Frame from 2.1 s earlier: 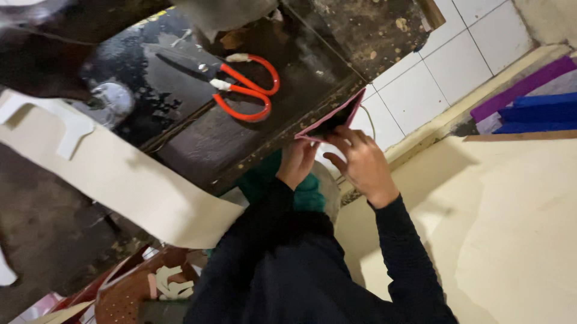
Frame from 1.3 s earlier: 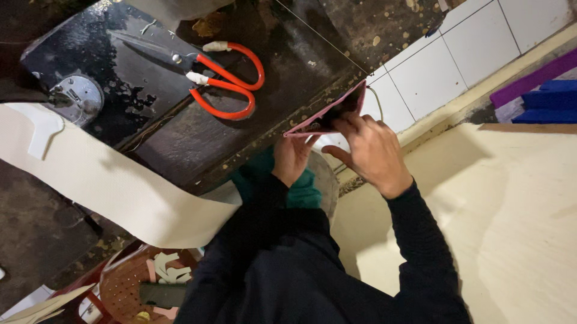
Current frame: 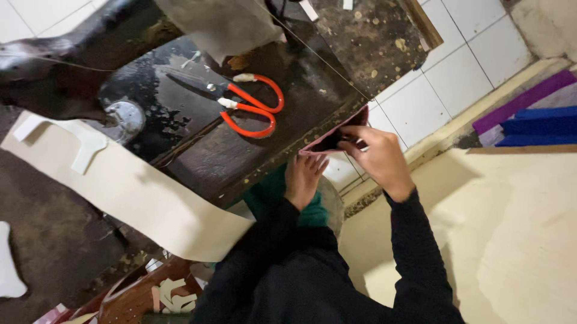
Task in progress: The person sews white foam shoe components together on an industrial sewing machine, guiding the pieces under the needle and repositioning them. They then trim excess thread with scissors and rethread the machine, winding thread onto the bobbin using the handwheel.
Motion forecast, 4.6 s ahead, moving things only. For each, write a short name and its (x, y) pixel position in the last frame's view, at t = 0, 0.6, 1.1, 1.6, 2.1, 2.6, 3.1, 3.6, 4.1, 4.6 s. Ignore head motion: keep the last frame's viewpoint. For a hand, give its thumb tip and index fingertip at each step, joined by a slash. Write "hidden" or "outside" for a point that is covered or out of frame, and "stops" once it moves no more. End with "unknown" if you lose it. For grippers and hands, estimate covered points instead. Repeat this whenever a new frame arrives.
orange-handled scissors: (233, 97) (243, 97) (222, 185) (211, 167) (228, 120) (235, 99) (233, 99) (227, 102) stops
cream fabric strip with one white foam piece: (126, 189) (146, 190) (136, 194) (124, 208) (60, 228) stops
metal slide plate: hidden hidden (116, 132) (116, 132) (116, 132) (123, 127) (112, 136) (79, 154) stops
left hand: (294, 143)/(311, 143) (127, 166)/(88, 154) (105, 181)/(84, 171) (86, 187)/(68, 174) (112, 130)/(93, 126) (144, 125)/(145, 109) (138, 117)/(138, 117) (172, 199)/(154, 183) (181, 198)/(160, 183) (86, 117)/(27, 100)
right hand: (342, 144)/(345, 129) (267, 113)/(264, 91) (224, 191)/(216, 180) (206, 175)/(205, 165) (238, 129)/(234, 103) (243, 108)/(244, 83) (242, 108)/(243, 85) (189, 175)/(176, 159) (195, 176)/(184, 163) (211, 161)/(198, 148)

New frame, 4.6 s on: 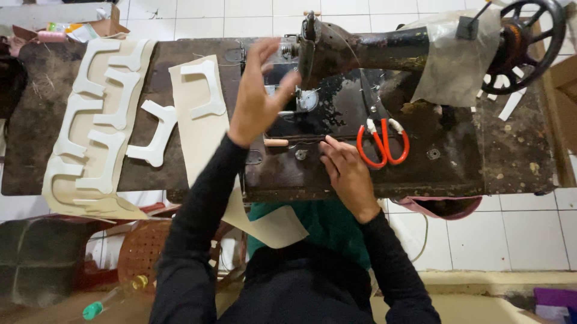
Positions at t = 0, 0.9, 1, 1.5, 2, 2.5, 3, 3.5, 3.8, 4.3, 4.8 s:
metal bobbin: (315, 156) (332, 154) stops
cream thread spool: hidden (498, 39) (498, 39) (476, 45) (558, 56) (411, 151) (385, 191) (353, 186) (343, 187) (331, 167) (327, 165)
left hand: (293, 79)/(275, 50) (386, 169)/(391, 154) (377, 165)/(382, 149) (322, 157)/(327, 142) (376, 141)/(387, 118) (383, 152)/(396, 142) (341, 200)/(338, 200) (332, 181)/(332, 156) (345, 195)/(345, 175) (320, 170)/(320, 151) (330, 174)/(324, 153)
right hand: (324, 159)/(324, 144) (515, 86)/(525, 77) (508, 56)/(519, 43) (484, 32)/(490, 28) (543, 75)/(563, 60) (408, 170)/(421, 155) (391, 192)/(388, 189) (372, 189)/(371, 179) (358, 189)/(359, 182) (415, 186)/(404, 192) (429, 189)/(424, 190)

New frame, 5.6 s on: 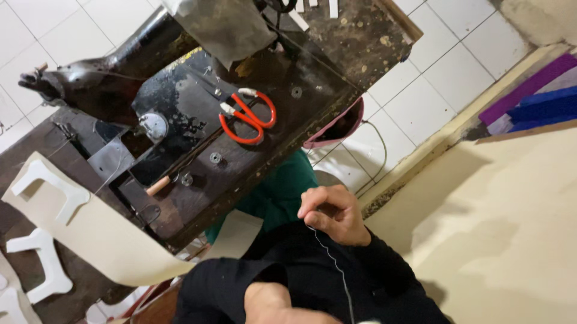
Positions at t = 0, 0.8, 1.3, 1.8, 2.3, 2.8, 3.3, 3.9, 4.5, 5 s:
metal bobbin: (216, 158) (216, 158) (216, 158) (216, 158) (216, 158) (216, 158) (215, 161) (248, 158) (262, 147) (210, 154)
small red-handled screwdriver: hidden hidden hidden hidden (324, 113) (292, 109) (235, 143) (269, 153) (271, 150) (230, 147)
left hand: (351, 306)/outside (311, 181)/(308, 177) (312, 173)/(311, 170) (296, 168)/(293, 164) (276, 143)/(270, 137) (201, 139)/(199, 136) (216, 170)/(213, 169) (242, 174)/(236, 167) (148, 144)/(137, 141) (189, 169)/(177, 162)
right hand: (307, 219)/(305, 215) (358, 119)/(350, 124) (330, 139)/(333, 136) (351, 127)/(341, 123) (335, 97)/(328, 101) (291, 95)/(291, 95) (242, 132)/(241, 131) (281, 149)/(279, 145) (270, 148)/(261, 147) (228, 154)/(223, 141)

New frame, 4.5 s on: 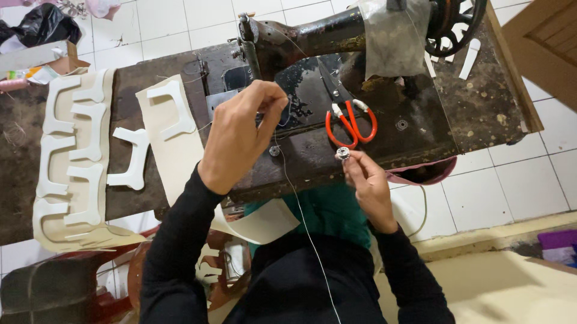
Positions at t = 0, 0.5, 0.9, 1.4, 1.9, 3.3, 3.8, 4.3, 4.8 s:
metal bobbin: (343, 154) (316, 135) (309, 141) (302, 136) (311, 126) (465, 34) stops
small red-handled screwdriver: (346, 160) (330, 138) (322, 142) (314, 138) (324, 126) (469, 37) stops
left hand: (282, 103)/(277, 96) (303, 137)/(300, 127) (288, 119)/(284, 110) (294, 126)/(289, 116) (292, 152)/(274, 149) (453, 48)/(431, 43) (456, 49)/(441, 47) (460, 48)/(433, 50) (460, 43)/(432, 47)
right hand: (347, 158)/(338, 154) (325, 143)/(327, 131) (319, 149)/(322, 136) (311, 145)/(318, 133) (321, 132)/(329, 121) (467, 41)/(474, 33) (469, 36)/(476, 31) (466, 42)/(475, 32) (471, 45)/(475, 30)

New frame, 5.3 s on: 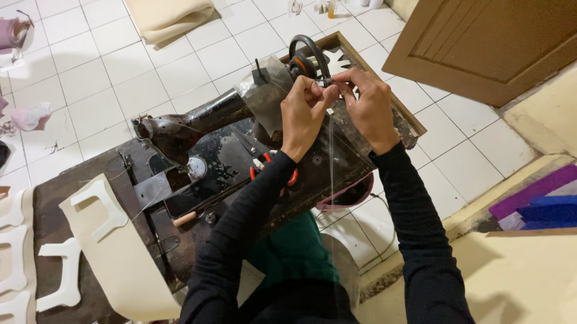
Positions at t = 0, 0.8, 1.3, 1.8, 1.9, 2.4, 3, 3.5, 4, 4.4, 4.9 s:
metal bobbin: (327, 82) (326, 71) stops
small red-handled screwdriver: (334, 81) (333, 71) stops
left hand: (333, 86)/(314, 95) (327, 149)/(327, 143) (330, 148)/(329, 142) (333, 152)/(331, 145) (333, 151)/(332, 143) (333, 156)/(333, 145) (333, 158)/(331, 151) stops

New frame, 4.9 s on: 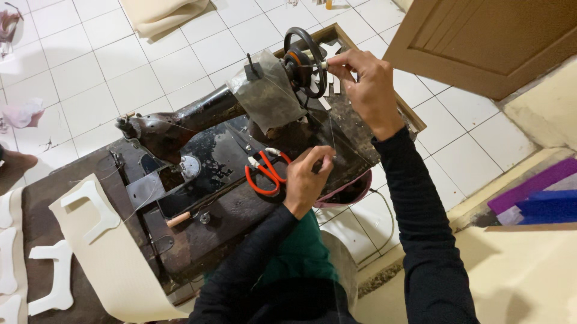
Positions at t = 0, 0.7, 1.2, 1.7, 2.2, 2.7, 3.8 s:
right hand: (340, 74)/(330, 61) (332, 69)/(329, 61) (333, 70)/(328, 62) (333, 69)/(330, 59) stops

